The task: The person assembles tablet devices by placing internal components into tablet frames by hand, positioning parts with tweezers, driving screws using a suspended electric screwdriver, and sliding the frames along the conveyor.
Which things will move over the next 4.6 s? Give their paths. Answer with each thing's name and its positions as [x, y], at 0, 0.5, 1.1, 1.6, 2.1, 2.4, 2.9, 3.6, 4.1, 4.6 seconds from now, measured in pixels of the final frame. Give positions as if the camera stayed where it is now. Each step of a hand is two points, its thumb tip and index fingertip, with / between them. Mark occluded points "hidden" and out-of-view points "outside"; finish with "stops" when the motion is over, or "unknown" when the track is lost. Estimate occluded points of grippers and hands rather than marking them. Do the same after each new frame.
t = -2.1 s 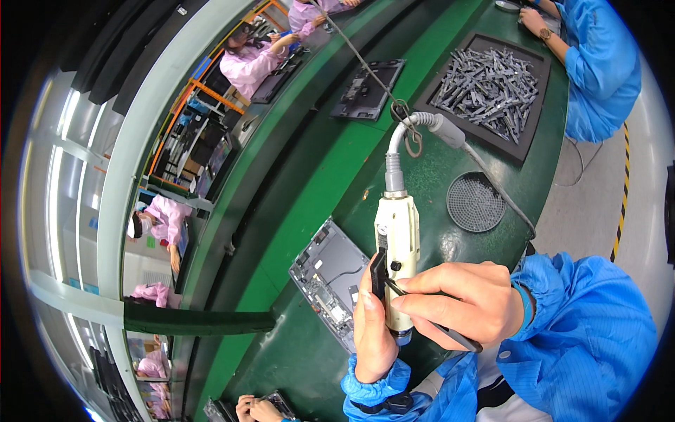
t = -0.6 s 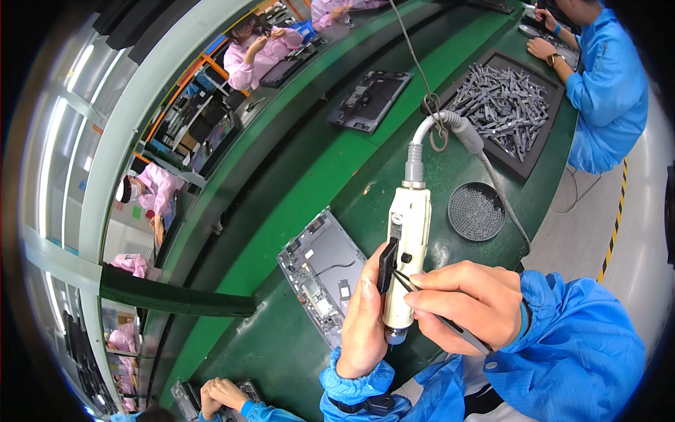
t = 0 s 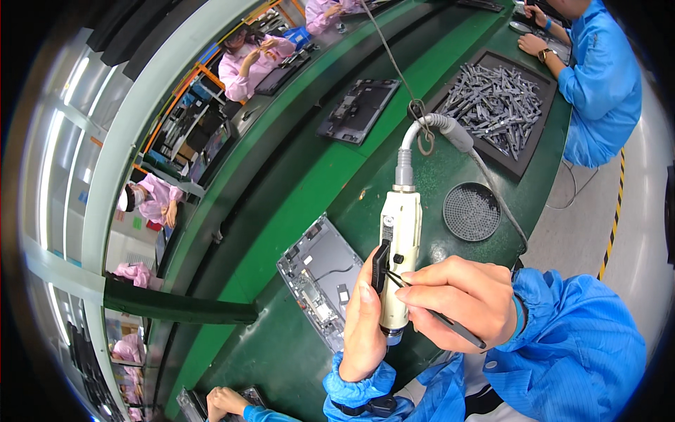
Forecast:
cream electric screwdriver: [399, 258] [393, 260] [376, 266] [396, 243] [440, 271] [467, 234] [462, 225] [471, 226] [531, 187] [514, 173]
black tweezers: [437, 311] [479, 304] [385, 376] [306, 382] [279, 381] [279, 381] hidden hidden hidden hidden
gray tablet frame: [320, 279] [320, 279] [320, 279] [320, 279] [320, 279] [320, 279] [322, 287] [305, 300] [304, 309] [304, 298]
gray tablet frame: [360, 110] [360, 110] [360, 110] [360, 110] [360, 110] [360, 110] [360, 110] [360, 110] [360, 110] [341, 136]
left hand: [360, 283]/[383, 250] [348, 275]/[390, 254] [347, 275]/[389, 250] [374, 221]/[409, 225] [400, 261]/[402, 231] [313, 304]/[304, 297] [310, 314]/[292, 327] [292, 323]/[293, 335] [291, 321]/[267, 335] [305, 181]/[293, 201]
right hand: [415, 299]/[411, 292] [447, 303]/[448, 290] [372, 378]/[361, 361] [298, 369]/[285, 366] [428, 290]/[412, 241] [436, 257]/[431, 238] [429, 267]/[420, 241] [451, 267]/[419, 234] [513, 223]/[506, 191] [493, 201]/[495, 181]

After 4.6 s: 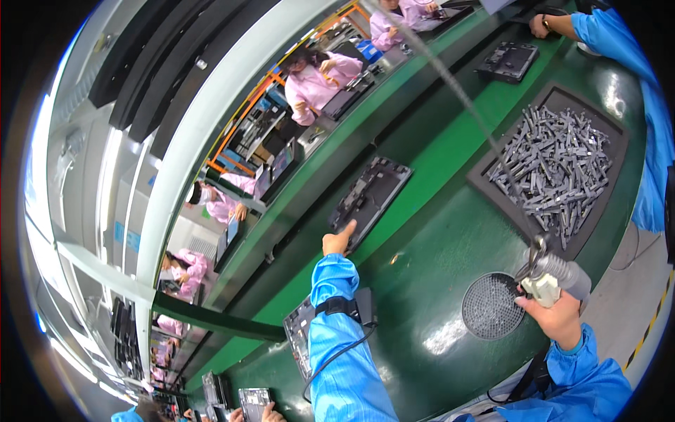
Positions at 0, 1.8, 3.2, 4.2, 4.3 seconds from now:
cream electric screwdriver: [542, 285] [533, 256] stops
gray tablet frame: [370, 200] [420, 325] [394, 338] [413, 328] [412, 328]
small black speaker module: hidden [423, 323] [436, 364] [440, 379] [440, 379]
left hand: [349, 224]/[338, 239] [399, 370]/[383, 355] [399, 382]/[385, 368] [430, 391]/[424, 383] [429, 391]/[424, 383]
right hand: [519, 300]/[529, 275] [482, 363]/[480, 338] [433, 363]/[434, 357] [514, 301]/[535, 279] [519, 291]/[550, 263]

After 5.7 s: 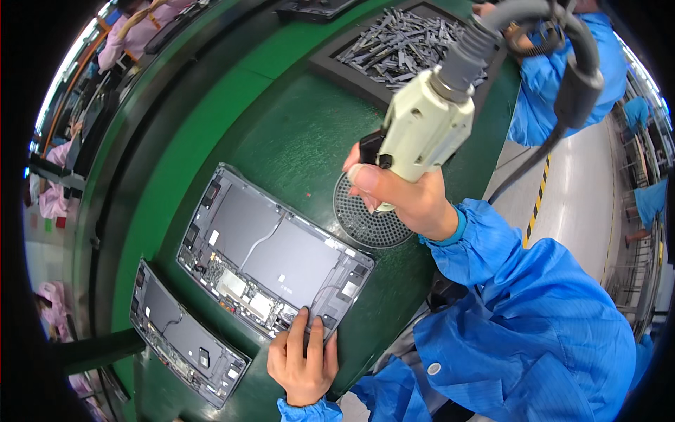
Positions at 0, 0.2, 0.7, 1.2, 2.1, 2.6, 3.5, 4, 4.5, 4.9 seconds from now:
cream electric screwdriver: [417, 137] [445, 130] [338, 339] [323, 335] [440, 158] [415, 147] [274, 405] [266, 395] [291, 415] [321, 342]
gray tablet frame: [274, 258] [274, 254] [259, 265] [255, 266] [266, 254] [272, 252] [258, 272] stops
left hand: [326, 337]/[315, 324] [329, 332]/[320, 317] [335, 328]/[319, 314] [334, 329]/[320, 315] [330, 327]/[328, 312] [332, 330]/[330, 317] [329, 342]/[305, 327] [332, 341]/[309, 325] stops
right hand: [351, 176]/[348, 158] [389, 148]/[364, 135] [327, 354]/[295, 324] [316, 343]/[293, 310] [399, 152]/[370, 146] [368, 158]/[352, 150] [300, 389]/[278, 332] [295, 387]/[272, 343] [319, 378]/[301, 359] [345, 292]/[302, 268]

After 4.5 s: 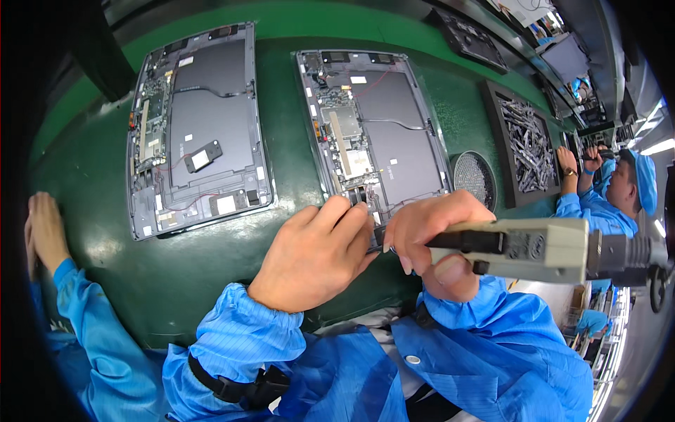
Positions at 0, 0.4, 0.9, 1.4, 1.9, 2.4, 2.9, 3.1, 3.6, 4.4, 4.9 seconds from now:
cream electric screwdriver: [506, 249] [546, 198] [546, 189] [557, 190] [530, 135] [540, 121] stops
gray tablet frame: [369, 142] [369, 143] [367, 146] [365, 135] [374, 141] [369, 138] [327, 52] [322, 6] outside outside outside
gray tablet frame: [467, 40] [467, 40] [467, 40] [467, 40] [467, 40] [467, 40] [467, 40] [467, 40] [467, 40] [416, 16] [367, 132]
left hand: [355, 262]/[362, 231] [357, 254]/[372, 228] [358, 256]/[371, 229] [354, 251]/[367, 230] [342, 254]/[305, 195] [341, 211]/[328, 215] [242, 54]/[254, 62] [248, 20]/[262, 23] [252, 4]/[235, 9] [369, 2]/[358, 13] [382, 212]/[387, 207]
right hand: [410, 270]/[417, 234] [515, 198]/[485, 165] [504, 203]/[462, 175] [475, 175]/[456, 155] [490, 151]/[490, 132] [435, 240]/[440, 224] [436, 245]/[439, 233] [433, 243]/[432, 234] [442, 243]/[442, 240] [442, 231]/[442, 230] [414, 171]/[424, 138]

